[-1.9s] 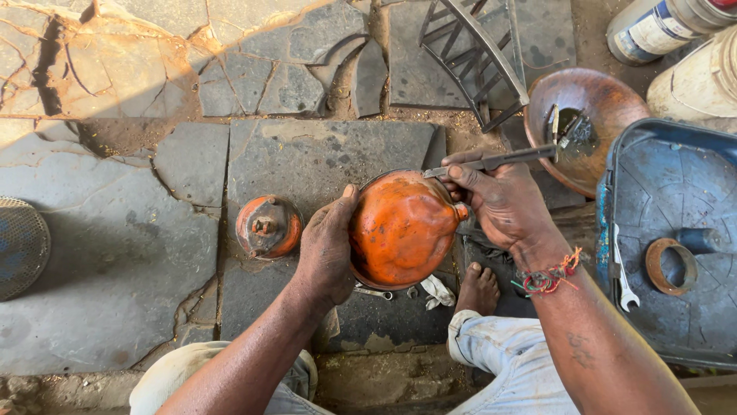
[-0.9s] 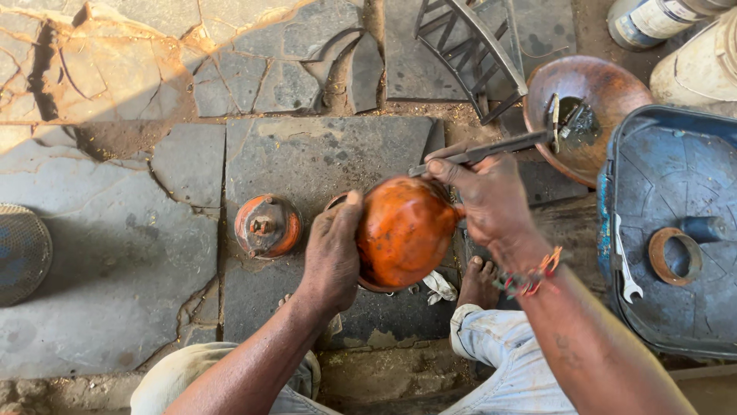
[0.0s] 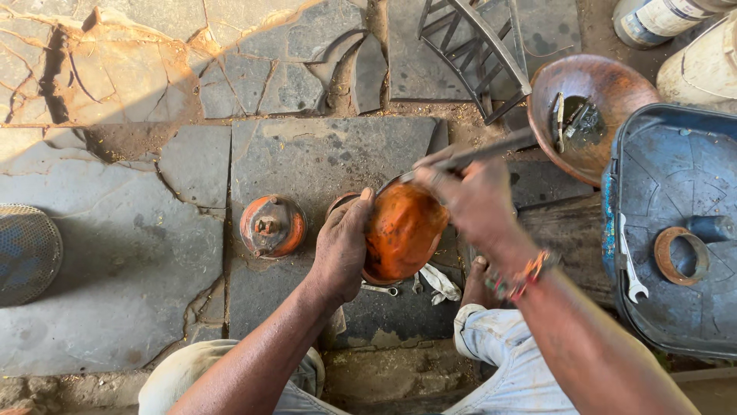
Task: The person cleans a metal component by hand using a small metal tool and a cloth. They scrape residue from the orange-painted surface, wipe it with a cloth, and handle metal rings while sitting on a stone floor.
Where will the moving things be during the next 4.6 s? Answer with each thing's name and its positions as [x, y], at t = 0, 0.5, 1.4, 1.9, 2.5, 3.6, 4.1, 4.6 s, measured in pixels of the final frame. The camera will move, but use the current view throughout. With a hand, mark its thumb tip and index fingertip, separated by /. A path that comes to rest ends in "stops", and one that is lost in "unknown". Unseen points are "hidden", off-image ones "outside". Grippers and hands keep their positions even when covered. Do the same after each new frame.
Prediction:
orange domed metal cover: [404, 231] [384, 213] [373, 175] [385, 176] [388, 186] [336, 205] [364, 309] [375, 325]
black-handled scraper blade: [472, 154] [422, 250] [482, 141] [488, 128] [470, 137] [534, 89] [550, 96] [573, 139]
left hand: [365, 193]/[386, 204] [350, 179]/[375, 185] [289, 147]/[336, 141] [321, 156]/[342, 152] [398, 209]/[342, 143] [340, 225]/[331, 188] [363, 284]/[344, 276] [330, 246]/[312, 254]
right hand: [408, 177]/[409, 174] [370, 252]/[364, 251] [458, 154]/[446, 156] [464, 147]/[457, 150] [456, 151]/[439, 156] [522, 102]/[500, 105] [542, 121]/[514, 129] [563, 160]/[538, 172]

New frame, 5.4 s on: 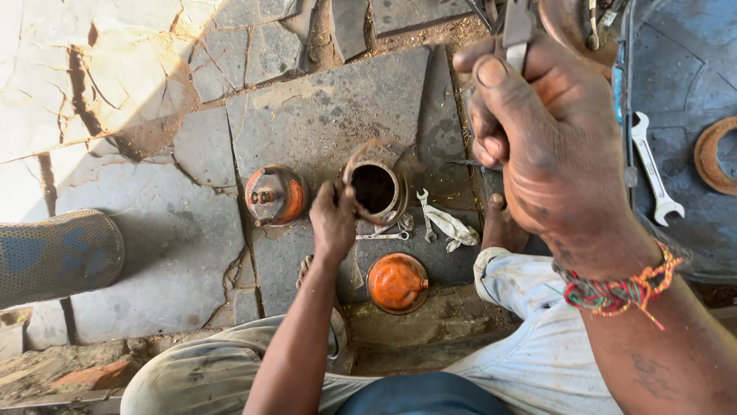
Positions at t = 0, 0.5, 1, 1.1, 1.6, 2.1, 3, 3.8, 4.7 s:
black-handled scraper blade: [518, 25] [535, 23] [471, 38] [461, 40] [512, 12] [375, 73] [359, 144] [325, 170] [403, 115]
orange hinged metal clamp ring: [366, 184] [373, 204] [389, 188] [376, 193] [325, 180] [307, 185] [215, 120] [269, 144] [261, 169]
left hand: [346, 189]/[350, 194] [348, 210]/[347, 209] [356, 165]/[354, 168] [345, 166]/[346, 174] [286, 158]/[312, 167] [250, 152]/[301, 159] [193, 155]/[247, 105] [264, 161]/[322, 120] [323, 155]/[354, 144]
right hand: [487, 68]/[464, 75] [511, 49]/[488, 58] [468, 79]/[442, 80] [457, 87]/[434, 71] [518, 36]/[485, 44] [387, 117]/[376, 132] [382, 173]/[374, 150] [351, 183]/[330, 163] [395, 135]/[389, 122]

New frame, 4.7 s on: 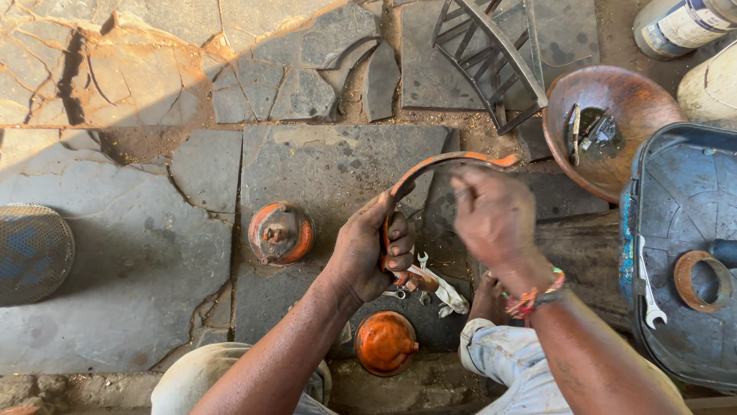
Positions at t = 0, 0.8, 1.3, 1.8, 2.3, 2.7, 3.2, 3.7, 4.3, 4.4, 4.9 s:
black-handled scraper blade: [458, 175] [397, 190] [436, 178] [412, 194] [412, 204] [424, 193] [399, 223] [402, 209] [389, 261] [401, 218] [386, 257]
orange hinged metal clamp ring: [398, 194] [386, 176] [395, 185] [394, 187] [397, 189] [394, 192] [392, 194] [395, 196] [390, 203] [390, 197] [383, 197]
left hand: [384, 193]/[411, 189] [365, 189]/[380, 203] [376, 192]/[393, 200] [375, 192]/[392, 210] [377, 194]/[392, 216] [375, 192]/[385, 221] [381, 192]/[403, 192] [383, 195]/[411, 199] [377, 197]/[401, 199] [377, 195]/[404, 200] [370, 190]/[397, 191]
right hand: [448, 189]/[445, 178] [417, 193]/[419, 199] [440, 186]/[441, 186] [424, 203]/[409, 180] [423, 207]/[421, 217] [426, 210]/[420, 213] [416, 229]/[396, 218] [425, 237]/[397, 219] [410, 255]/[383, 243] [418, 250]/[389, 236] [404, 255]/[380, 243]

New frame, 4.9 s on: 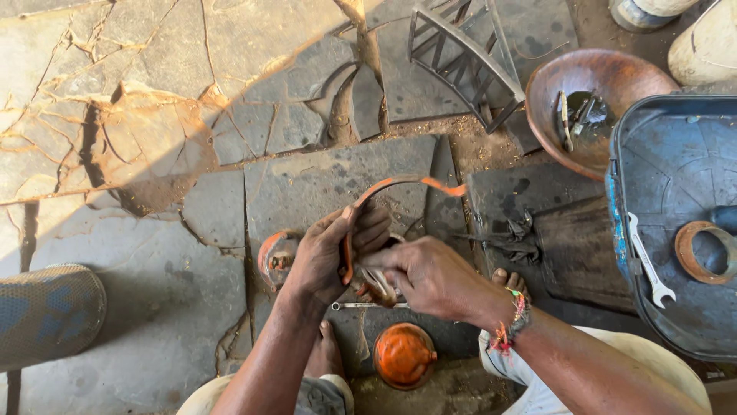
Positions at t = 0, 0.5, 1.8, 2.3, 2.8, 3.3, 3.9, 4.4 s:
black-handled scraper blade: [368, 265] [433, 194] [469, 149] [394, 234] [400, 218] [444, 204] [457, 187] [446, 179]
orange hinged metal clamp ring: [360, 207] [356, 196] [377, 214] [367, 221] [361, 218] [362, 206] [390, 223] [390, 204]
left hand: [347, 202]/[375, 200] [340, 197]/[363, 194] [359, 215]/[382, 223] [352, 216]/[369, 235] [349, 217]/[359, 238] [334, 214]/[350, 227] [373, 239]/[387, 228] [382, 220]/[380, 218]
right hand: [386, 261]/[362, 252] [432, 206]/[432, 194] [465, 149]/[454, 154] [393, 223]/[393, 240] [400, 213]/[395, 236] [448, 176]/[432, 191] [443, 171]/[432, 171] [432, 171]/[418, 176]

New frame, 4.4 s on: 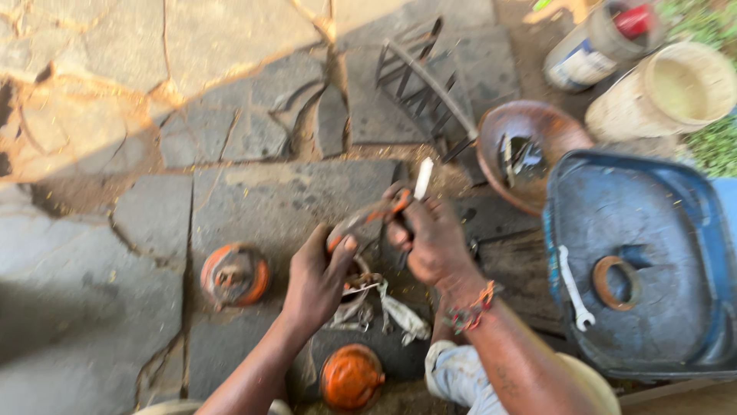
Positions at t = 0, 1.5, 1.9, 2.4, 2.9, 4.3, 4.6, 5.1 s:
black-handled scraper blade: [417, 204] [362, 218] [360, 221] [375, 220] [367, 210] [372, 212] [368, 206] [357, 210]
orange hinged metal clamp ring: [362, 225] [322, 319] [319, 320] [316, 307] [336, 308] [330, 316] [328, 313] [328, 300]
left hand: [353, 240]/[349, 238] [331, 230]/[334, 238] [332, 237]/[342, 236] [316, 217]/[323, 227] [335, 226]/[347, 216] [331, 229]/[350, 232] [321, 226]/[346, 222] [334, 231]/[352, 252]
right hand: [404, 196]/[391, 199] [370, 224]/[366, 221] [369, 229]/[366, 233] [368, 228]/[366, 225] [371, 212]/[369, 211] [382, 217]/[375, 211] [370, 209]/[369, 207] [359, 214]/[359, 214]

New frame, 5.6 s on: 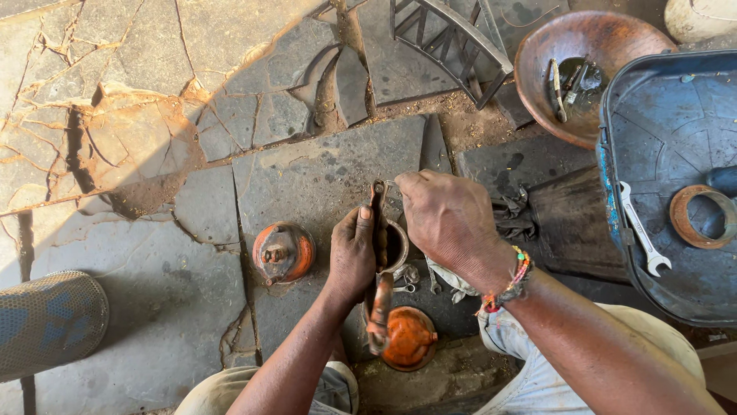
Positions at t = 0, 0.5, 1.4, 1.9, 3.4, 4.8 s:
black-handled scraper blade: [394, 183] [398, 193] [396, 188] [403, 203] [400, 245] [402, 201]
orange hinged metal clamp ring: [379, 277] [374, 299] [379, 273] [377, 284] [366, 279] [361, 278]
left hand: [367, 206]/[381, 228] [375, 214]/[384, 239] [368, 206]/[384, 228] [380, 220]/[390, 246] [382, 225]/[395, 246] [377, 220]/[395, 247]
right hand: [406, 192]/[403, 188] [406, 197]/[410, 200] [415, 195]/[403, 183] [416, 205]/[408, 201] [416, 236]/[410, 241] [414, 209]/[412, 205]

